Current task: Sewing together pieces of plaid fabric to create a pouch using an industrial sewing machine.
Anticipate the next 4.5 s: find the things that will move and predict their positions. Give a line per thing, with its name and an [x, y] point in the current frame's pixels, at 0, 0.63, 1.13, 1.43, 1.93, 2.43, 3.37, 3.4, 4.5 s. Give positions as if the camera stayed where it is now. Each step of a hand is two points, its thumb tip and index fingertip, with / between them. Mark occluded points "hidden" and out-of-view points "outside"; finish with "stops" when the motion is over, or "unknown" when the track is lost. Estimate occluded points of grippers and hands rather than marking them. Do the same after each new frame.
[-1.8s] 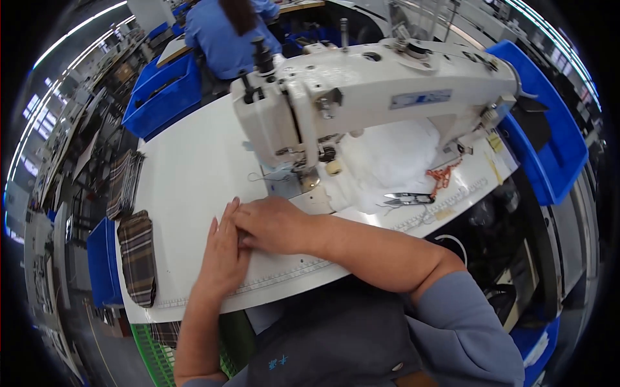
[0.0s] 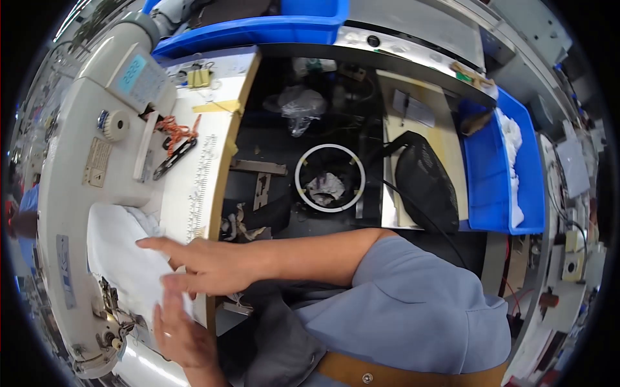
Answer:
white lining piece: [131, 256] [174, 319] [203, 349] [208, 347] [205, 345] [207, 342] [208, 335] [209, 335] [173, 357]
left hand: [178, 311]/[171, 302] outside [248, 367]/[235, 366] outside outside outside outside outside [177, 384]/[178, 386]
right hand: [168, 279]/[158, 262] outside [177, 343]/[166, 341] [187, 344]/[169, 339] [191, 346]/[169, 341] [191, 341]/[171, 340] [186, 339]/[167, 338] [185, 339]/[167, 337] [195, 373]/[189, 369]

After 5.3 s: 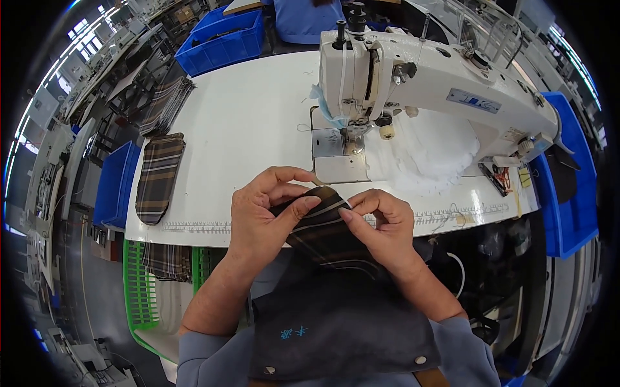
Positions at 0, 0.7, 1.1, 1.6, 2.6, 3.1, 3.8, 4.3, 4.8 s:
brown plaid fabric panel: [327, 234] [329, 232] [316, 218] [321, 200] [317, 192] [319, 178] [323, 182] [321, 180] [317, 179]
white lining piece: hidden hidden [362, 249] [367, 230] [357, 228] hidden hidden hidden hidden
left hand: [313, 197]/[309, 189] [318, 184]/[315, 182] [328, 160]/[325, 159] [333, 149]/[326, 144] [339, 140]/[338, 123] [339, 228]/[341, 217] [339, 231]/[344, 225] [341, 231]/[344, 223] [338, 204]/[351, 183]
right hand: [342, 215]/[349, 218] [338, 206]/[345, 206] [352, 196]/[340, 182] [357, 177]/[345, 167] [357, 172]/[349, 159] [365, 199]/[361, 185] [361, 244]/[359, 231] [361, 235]/[363, 220] [364, 230]/[360, 222]

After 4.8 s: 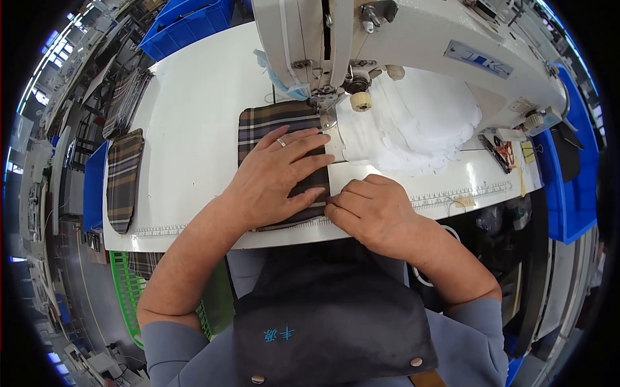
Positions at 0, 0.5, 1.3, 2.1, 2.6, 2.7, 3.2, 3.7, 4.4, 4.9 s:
brown plaid fabric panel: [283, 164] [272, 132] [259, 84] [250, 133] [243, 109] [244, 105] [271, 167] [269, 151] [262, 102] [238, 100]
left hand: [313, 190]/[327, 165] [312, 184]/[324, 150] [309, 136]/[312, 126] [312, 168]/[314, 145] [306, 149]/[313, 138] [306, 141]/[312, 131] [313, 144]/[313, 121] [315, 231]/[328, 208] [308, 157]/[315, 147] [307, 135]/[312, 125]
right hand: [344, 220]/[339, 211] [341, 195]/[337, 186] [335, 144]/[328, 129] [337, 145]/[330, 129] [335, 145]/[328, 128] [335, 145]/[328, 128] [334, 144]/[328, 127] [331, 152]/[328, 127] stops

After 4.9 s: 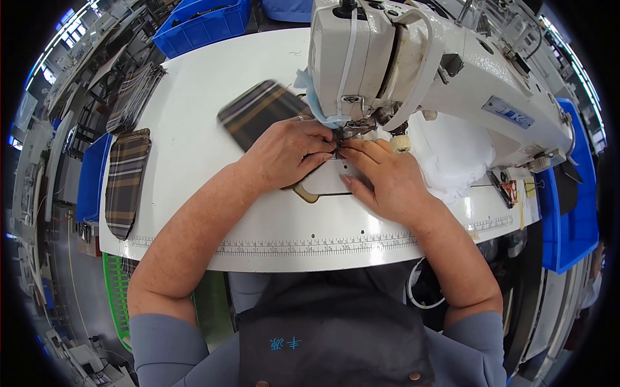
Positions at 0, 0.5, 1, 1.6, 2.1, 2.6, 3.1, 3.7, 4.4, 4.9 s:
brown plaid fabric panel: [269, 121] [276, 157] [275, 134] [262, 124] [245, 161] [207, 76] [193, 72] stops
white lining piece: [455, 150] [455, 150] [455, 150] [455, 150] [455, 150] [455, 150] [455, 150] [449, 157] [398, 231] [291, 244]
left hand: [326, 159]/[331, 149] [317, 206]/[330, 188] [321, 170]/[332, 160] [331, 156]/[328, 119] [277, 199]/[267, 156] [207, 88]/[210, 77] [206, 96]/[200, 77] [295, 225]/[295, 177] [379, 201]/[380, 181] [301, 219]/[291, 175]
right hand: [348, 178]/[348, 152] [350, 179]/[348, 155] [351, 177]/[348, 156] [354, 176]/[349, 154] [360, 172]/[353, 155] [359, 175]/[351, 157] [360, 180]/[361, 168] [449, 170]/[451, 164] [377, 283]/[377, 277] [354, 222]/[354, 204]

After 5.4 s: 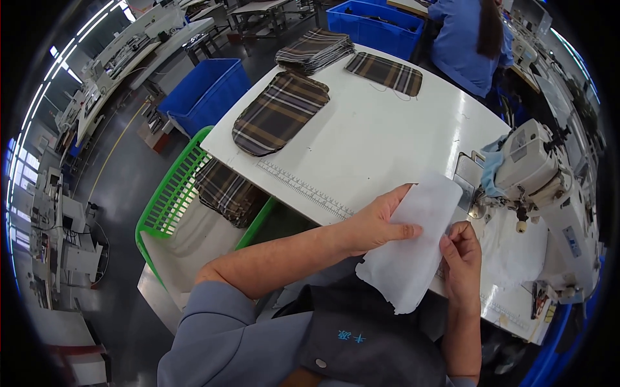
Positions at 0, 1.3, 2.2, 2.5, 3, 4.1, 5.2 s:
brown plaid fabric panel: [280, 112] [416, 240] [415, 262] [417, 259] [418, 259] [420, 233] [438, 215]
left hand: [419, 230]/[428, 190] [400, 319]/[417, 302] [442, 229]/[436, 222] [442, 225]/[436, 219] [440, 225]/[441, 212] [456, 195]/[454, 190] [425, 270]/[434, 265]
right hand: [444, 237]/[448, 233] [437, 236]/[436, 241] [439, 251]/[442, 253] [440, 250]/[441, 256] [441, 251]/[442, 260] [462, 236]/[459, 224] [451, 266]/[458, 252]

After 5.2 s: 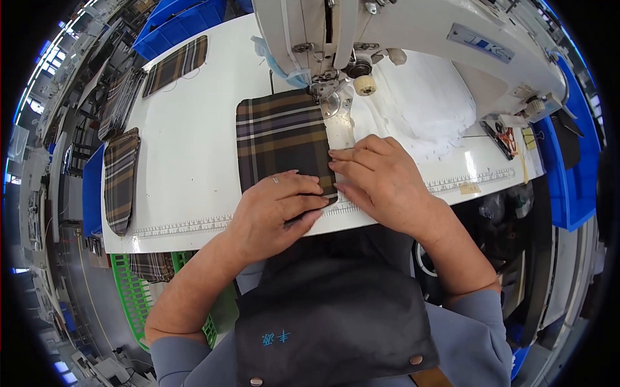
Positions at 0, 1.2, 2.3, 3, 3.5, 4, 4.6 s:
brown plaid fabric panel: [284, 151] [281, 152] [254, 84] [261, 135] [247, 108] [277, 163] [287, 157]
left hand: [316, 213]/[320, 203] [315, 195]/[324, 164] [308, 123]/[312, 111] [311, 175]/[320, 158] [307, 136]/[312, 126] [313, 138]/[311, 117] [317, 226]/[328, 206]
right hand: [346, 186]/[340, 167] [340, 223]/[338, 208] [333, 133]/[326, 119] [337, 135]/[329, 120] [335, 134]/[326, 118] [335, 134]/[327, 116] [333, 139]/[328, 118]

